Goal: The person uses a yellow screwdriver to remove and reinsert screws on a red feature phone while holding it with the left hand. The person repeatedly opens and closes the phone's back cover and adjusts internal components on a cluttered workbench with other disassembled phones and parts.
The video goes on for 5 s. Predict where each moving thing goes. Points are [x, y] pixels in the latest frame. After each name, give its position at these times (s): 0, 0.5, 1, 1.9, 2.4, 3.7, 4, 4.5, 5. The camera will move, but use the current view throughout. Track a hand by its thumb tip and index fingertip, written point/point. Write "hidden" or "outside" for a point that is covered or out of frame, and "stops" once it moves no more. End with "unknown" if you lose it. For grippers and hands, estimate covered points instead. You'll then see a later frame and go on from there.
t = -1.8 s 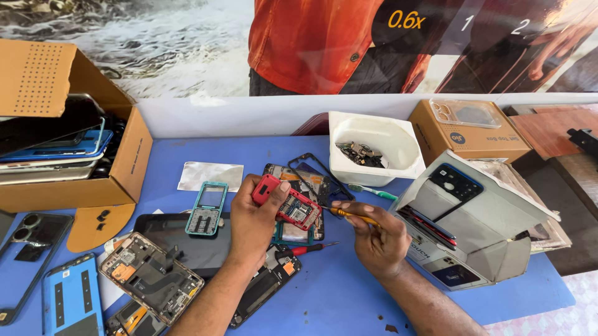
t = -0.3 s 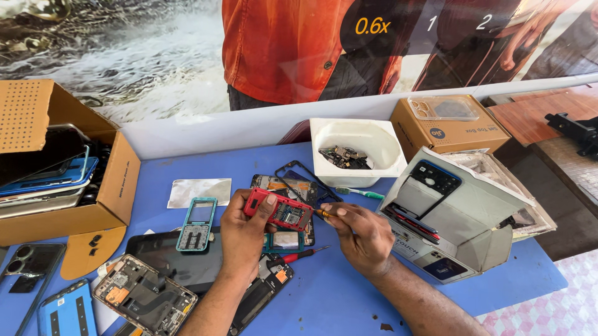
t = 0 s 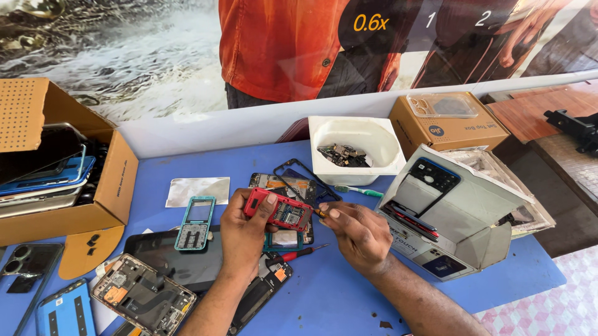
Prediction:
red feature phone: [278, 210] [278, 209] [277, 209] [278, 209] [284, 214] [300, 260] [300, 262] [301, 267] [302, 267]
yellow screwdriver: [325, 215] [328, 214] [323, 211] [336, 212] [354, 201] [369, 289] [357, 291] [347, 297] [344, 289]
left hand: [271, 196]/[268, 199] [270, 195]/[269, 199] [269, 194]/[267, 198] [269, 195]/[269, 199] [280, 207]/[273, 196] [305, 234]/[290, 237] [305, 241]/[294, 239] [302, 244]/[311, 248] [298, 240]/[306, 248]
right hand: [324, 216]/[335, 209] [337, 210]/[339, 207] [324, 211]/[328, 201] [323, 211]/[334, 202] [357, 204]/[372, 176] [348, 288]/[364, 269] [336, 293]/[358, 272] [324, 293]/[328, 288] [326, 295]/[328, 287]

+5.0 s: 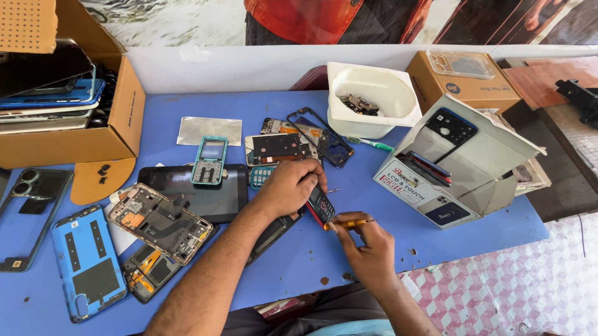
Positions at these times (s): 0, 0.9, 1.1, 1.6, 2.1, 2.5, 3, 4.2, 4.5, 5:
red feature phone: [317, 203] [316, 202] [316, 202] [314, 197] [308, 172] [312, 143] [308, 142] [310, 146] [322, 152] [324, 148]
yellow screwdriver: [355, 223] [386, 227] [365, 225] [383, 208] [350, 186] [349, 160] [350, 172] [344, 181] [354, 166] [359, 163]
left hand: [315, 177]/[321, 185] [313, 176]/[319, 185] [312, 174]/[318, 183] [311, 147]/[309, 179] [306, 137]/[310, 145] [319, 154]/[305, 118] [312, 149]/[301, 119] [317, 154]/[303, 122] [328, 165]/[317, 128] [330, 170]/[323, 127]
right hand: [338, 229]/[341, 221] [366, 221]/[373, 218] [344, 223]/[347, 219] [373, 205]/[363, 193] [323, 203]/[323, 175] [330, 169]/[325, 147] [330, 180]/[323, 153] [328, 183]/[329, 145] [335, 164]/[341, 131] [339, 167]/[347, 133]

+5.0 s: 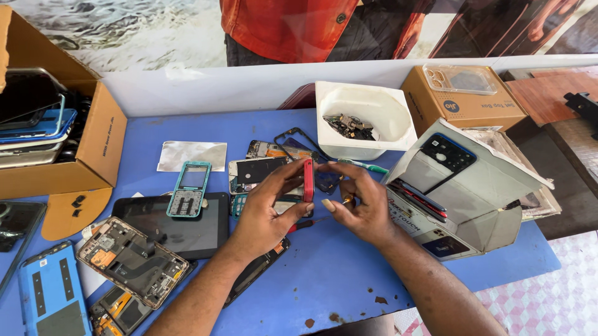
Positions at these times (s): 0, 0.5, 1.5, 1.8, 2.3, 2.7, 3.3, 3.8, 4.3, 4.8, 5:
red feature phone: [308, 183] [315, 188] [318, 200] [323, 203] [317, 199] [327, 200] stops
yellow screwdriver: [348, 199] [354, 207] [348, 208] [354, 207] [355, 207] [370, 184] stops
left hand: [315, 209]/[306, 161] [314, 209]/[315, 169] [325, 224]/[329, 175] [329, 227]/[338, 185] [329, 224]/[314, 177] [321, 208]/[312, 171] [321, 215]/[318, 180] [319, 213]/[314, 180] stops
right hand: [327, 201]/[334, 165] [328, 207]/[331, 174] [325, 215]/[329, 176] [342, 193]/[329, 176] [326, 210]/[327, 172] [348, 183]/[333, 168] [346, 180]/[336, 169] [346, 181]/[338, 170] stops

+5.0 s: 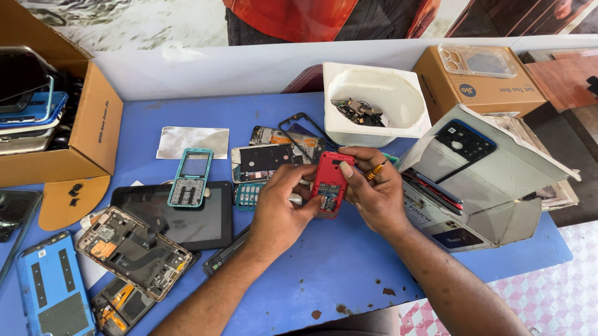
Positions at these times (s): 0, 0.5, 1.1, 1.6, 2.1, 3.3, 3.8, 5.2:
red feature phone: [331, 185] [327, 186] [320, 181] [339, 187] [344, 190] [335, 182] [337, 191] [326, 192]
yellow screwdriver: [376, 171] [368, 172] [355, 180] [371, 173] [381, 184] [368, 193] [369, 203] [366, 204]
left hand: [322, 201]/[319, 167] [320, 200]/[311, 183] [314, 195]/[303, 180] [333, 209]/[323, 191] [347, 219]/[336, 196] [338, 210]/[334, 159] [330, 215]/[344, 172] [315, 198]/[322, 152]
right hand: [348, 168]/[345, 154] [339, 172]/[340, 155] [322, 191]/[338, 144] [364, 181]/[341, 158] [390, 173]/[337, 158] [330, 202]/[342, 157] [328, 219]/[347, 170] [330, 200]/[341, 171]

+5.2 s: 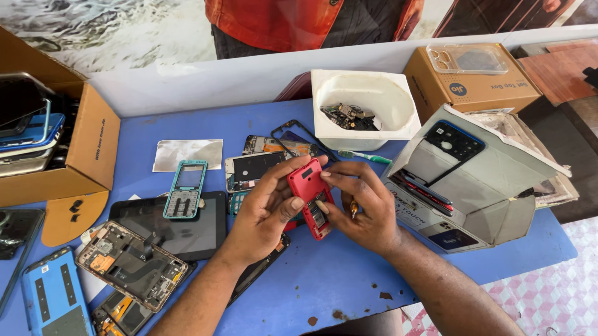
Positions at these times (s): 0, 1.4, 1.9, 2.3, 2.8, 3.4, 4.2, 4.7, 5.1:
red feature phone: [313, 198] [284, 185] [296, 190] [301, 186] [303, 184] [303, 188] [284, 171] [281, 178] [267, 176]
yellow screwdriver: [354, 207] [386, 179] [368, 196] [352, 195] [350, 193] [358, 190] [353, 200] [348, 202] [354, 200]
left hand: [299, 204]/[307, 159] [258, 175]/[269, 135] [277, 195]/[285, 148] [279, 185]/[290, 152] [284, 182]/[290, 152] [282, 179]/[289, 150] [260, 163]/[260, 138] [298, 189]/[281, 162] [284, 177]/[281, 165]
right hand: [320, 205]/[327, 176] [372, 174]/[347, 169] [343, 191]/[336, 174] [330, 191]/[326, 176] [321, 199]/[328, 175] [347, 187]/[329, 176] [325, 203]/[324, 176] [320, 198]/[323, 171] [346, 190]/[329, 180]

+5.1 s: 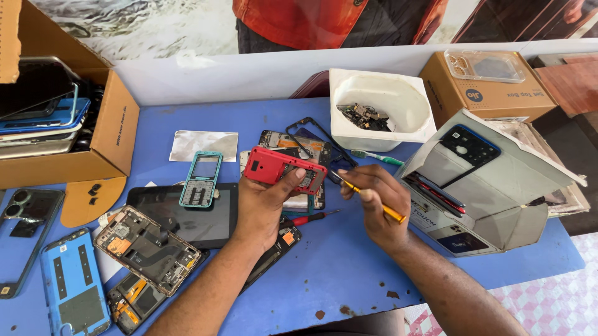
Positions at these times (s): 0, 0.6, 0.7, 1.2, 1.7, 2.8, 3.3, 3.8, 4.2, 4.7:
red feature phone: [285, 171] [285, 173] [285, 173] [289, 178] [286, 174] [292, 178] [293, 179] [294, 179] stops
yellow screwdriver: [370, 199] [359, 203] [357, 203] [361, 204] [366, 196] [370, 202] [368, 203] [365, 208] [366, 206] [368, 211]
left hand: [302, 172]/[299, 160] [303, 173]/[301, 161] [303, 173]/[301, 161] [307, 178]/[285, 169] [301, 171]/[296, 157] [306, 177]/[298, 164] [308, 178]/[301, 164] [309, 178]/[299, 166] [310, 179]/[296, 168] [314, 182]/[294, 170]
right hand: [364, 188]/[346, 178] [340, 194]/[350, 186] [339, 194]/[349, 186] [341, 193]/[352, 188] [345, 192]/[351, 184] [351, 194]/[371, 192] [350, 194]/[369, 194] [349, 195]/[364, 201] [348, 195]/[364, 199] [346, 198]/[368, 205]

